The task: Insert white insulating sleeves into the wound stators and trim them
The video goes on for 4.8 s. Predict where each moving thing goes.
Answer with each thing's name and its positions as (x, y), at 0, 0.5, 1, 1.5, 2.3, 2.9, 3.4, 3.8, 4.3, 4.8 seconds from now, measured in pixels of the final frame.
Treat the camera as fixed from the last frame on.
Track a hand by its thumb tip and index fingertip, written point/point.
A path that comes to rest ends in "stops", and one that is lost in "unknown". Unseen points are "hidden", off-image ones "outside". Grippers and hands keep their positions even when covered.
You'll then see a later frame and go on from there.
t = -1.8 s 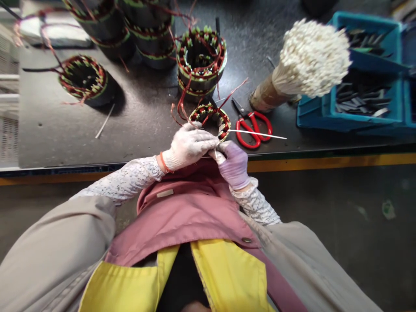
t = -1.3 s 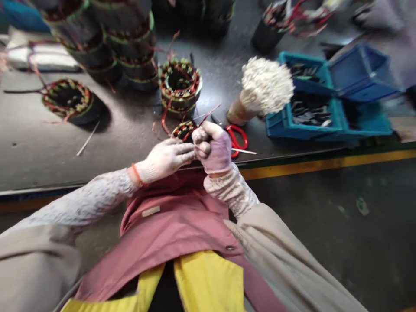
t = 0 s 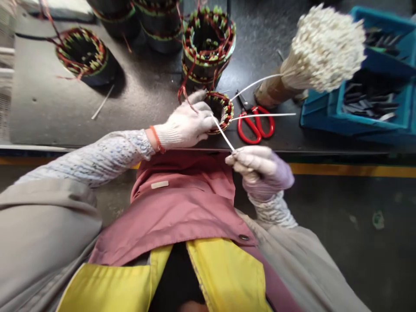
wound stator with red leads: (215, 113) (218, 113) (217, 112) (215, 114) (215, 111) (218, 113) (219, 113) (210, 124) (211, 124) (207, 124)
red-handled scissors: (253, 120) (253, 120) (253, 120) (253, 120) (253, 120) (253, 120) (253, 120) (255, 138) (238, 160) (244, 159)
thin white sleeve: (254, 84) (256, 81) (255, 80) (257, 80) (256, 78) (256, 85) (260, 85) (246, 89) (247, 90) (251, 95)
thin white sleeve: (263, 115) (268, 111) (268, 110) (266, 115) (266, 115) (268, 120) (262, 123) (260, 125) (259, 126) hidden
thin white sleeve: hidden (220, 152) (220, 150) (215, 140) (219, 136) (223, 130) (229, 149) (232, 157) (220, 145) hidden
left hand: (206, 134)/(214, 130) (212, 135)/(221, 121) (212, 135)/(224, 121) (214, 133)/(218, 115) (212, 134)/(217, 135) (216, 137)/(220, 135) (205, 139)/(219, 125) (203, 149)/(211, 134) (204, 148)/(210, 135) (196, 150)/(209, 135)

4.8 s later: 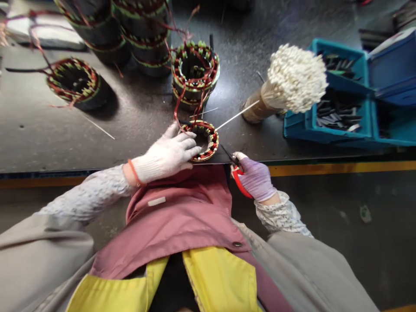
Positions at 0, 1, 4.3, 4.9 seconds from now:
wound stator with red leads: (200, 141) (42, 91) (31, 61) (31, 61)
wound stator with red leads: (196, 68) (196, 68) (184, 137) (192, 134)
red-handled scissors: (237, 171) (246, 158) (244, 134) (244, 134)
thin white sleeve: hidden hidden (210, 150) (198, 171)
left hand: (191, 166)/(202, 151) (81, 114)/(46, 61) (179, 155)/(182, 155) (188, 156)/(196, 138)
right hand: (235, 164)/(234, 152) (235, 152)/(239, 140) (224, 188)/(227, 185) (206, 197)/(205, 199)

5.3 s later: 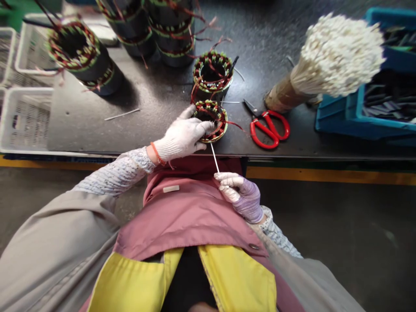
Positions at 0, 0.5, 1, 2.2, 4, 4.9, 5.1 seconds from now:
thin white sleeve: (214, 159) (210, 146) (213, 144) (213, 147) (226, 126) (246, 149) (246, 148)
left hand: (204, 144)/(213, 126) (209, 139)/(213, 130) (211, 141)/(217, 140) (211, 141)/(216, 140) (207, 152)/(214, 126) (201, 136)/(207, 139) (195, 134)/(199, 140)
right hand: (222, 188)/(222, 188) (209, 154)/(211, 156) (207, 148)/(212, 153) (208, 149)/(211, 155) (246, 106)/(227, 112) (220, 139)/(215, 131) (218, 138)/(214, 135)

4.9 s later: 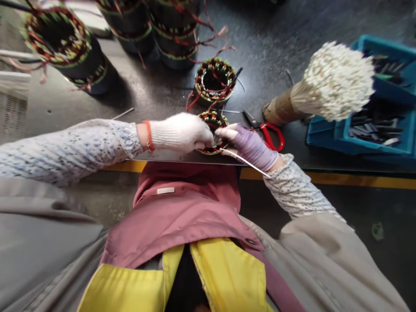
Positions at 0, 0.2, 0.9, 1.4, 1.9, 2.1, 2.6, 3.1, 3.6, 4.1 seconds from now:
wound stator with red leads: (213, 132) (209, 132) (215, 131) (215, 132) (217, 132) (217, 131) (218, 131) (219, 129) (220, 128) (222, 128)
thin white sleeve: (246, 162) (245, 161) (258, 144) (262, 145) (260, 143) (262, 145) (264, 142) (263, 138) (267, 133) (272, 133)
thin white sleeve: hidden hidden hidden hidden (241, 190) (216, 190) (231, 169) (222, 169) (222, 163) (221, 157)
left hand: (201, 147)/(207, 149) (195, 145)/(199, 149) (210, 155)/(215, 145) (210, 153)/(214, 149) (214, 153)/(218, 148) (214, 153)/(217, 146) (213, 154)/(214, 146) (214, 152)/(219, 138) (216, 151)/(222, 136) (222, 148)/(225, 145)
right hand: (220, 150)/(215, 141) (218, 149)/(214, 145) (303, 97)/(326, 77) (389, 47)/(370, 47) (248, 166)/(246, 155) (227, 165)/(219, 159) (243, 160)/(239, 152) (223, 201)/(214, 198) (222, 185)/(217, 178) (217, 167)/(219, 168)

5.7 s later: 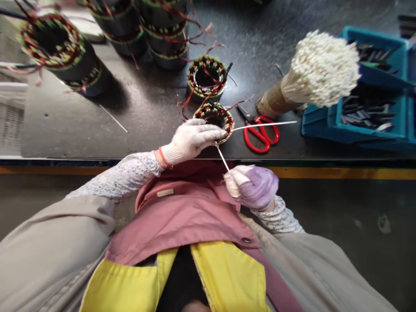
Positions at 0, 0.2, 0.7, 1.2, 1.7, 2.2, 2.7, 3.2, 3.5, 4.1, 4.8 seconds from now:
wound stator with red leads: (214, 124) (211, 125) (210, 129) (212, 126) (220, 126) (221, 125) (221, 122) (218, 120) (218, 122) (216, 129) (202, 134)
red-handled scissors: (258, 129) (258, 129) (258, 129) (258, 129) (258, 129) (258, 129) (258, 129) (258, 129) (258, 129) (255, 129) (235, 165)
thin white sleeve: (264, 125) (270, 135) (255, 113) (251, 87) (262, 77) (259, 78) (259, 77) (256, 78) (258, 82) (256, 90) (237, 95)
thin white sleeve: (222, 158) (223, 142) (237, 152) (256, 127) (263, 121) (264, 121) (265, 121) (264, 123) (263, 124) (262, 131) (248, 136)
thin white sleeve: hidden hidden hidden hidden (226, 163) (222, 157) (220, 148) (220, 146) (221, 158) (234, 154) (218, 160)
left hand: (217, 143)/(223, 138) (212, 147)/(220, 147) (198, 146)/(208, 140) (203, 149)/(213, 139) (213, 145)/(217, 136) (215, 144)/(222, 132) (219, 140)/(221, 140) (218, 143)/(222, 143) (218, 138)/(223, 131) (208, 151)/(215, 141) (198, 153)/(204, 143)
right hand: (221, 163)/(226, 169) (243, 104)/(232, 137) (298, 65)/(310, 56) unknown

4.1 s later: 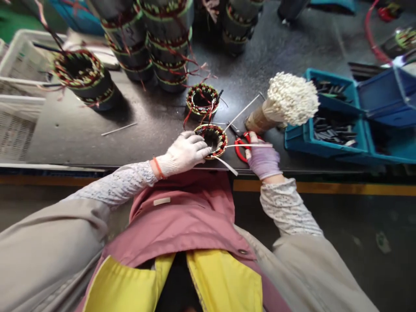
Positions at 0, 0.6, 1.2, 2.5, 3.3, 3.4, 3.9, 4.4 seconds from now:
wound stator with red leads: (210, 141) (198, 145) (197, 143) (46, 55) (58, 41) stops
wound stator with red leads: (203, 101) (203, 101) (203, 101) (203, 101) (204, 99) (202, 102) (195, 133) (198, 135)
red-handled scissors: (244, 144) (227, 174) (233, 175) (240, 158) (243, 142) (247, 145) stops
thin white sleeve: (242, 112) (227, 115) (232, 118) hidden hidden hidden hidden hidden
thin white sleeve: (250, 145) (237, 149) (229, 140) hidden hidden hidden hidden hidden
thin white sleeve: (226, 165) (212, 169) hidden hidden hidden hidden hidden hidden
left hand: (203, 161)/(210, 152) (194, 163)/(199, 154) (188, 161)/(197, 155) (78, 69)/(62, 32) (197, 116)/(204, 98) (197, 125)/(203, 114) (217, 151)/(215, 153) (187, 154)/(194, 144)
right hand: (248, 150)/(250, 136) (221, 174)/(221, 157) (228, 170)/(226, 158) (238, 153)/(236, 145) (251, 139)/(253, 131) (267, 133)/(272, 122) (279, 104)/(285, 95) unknown

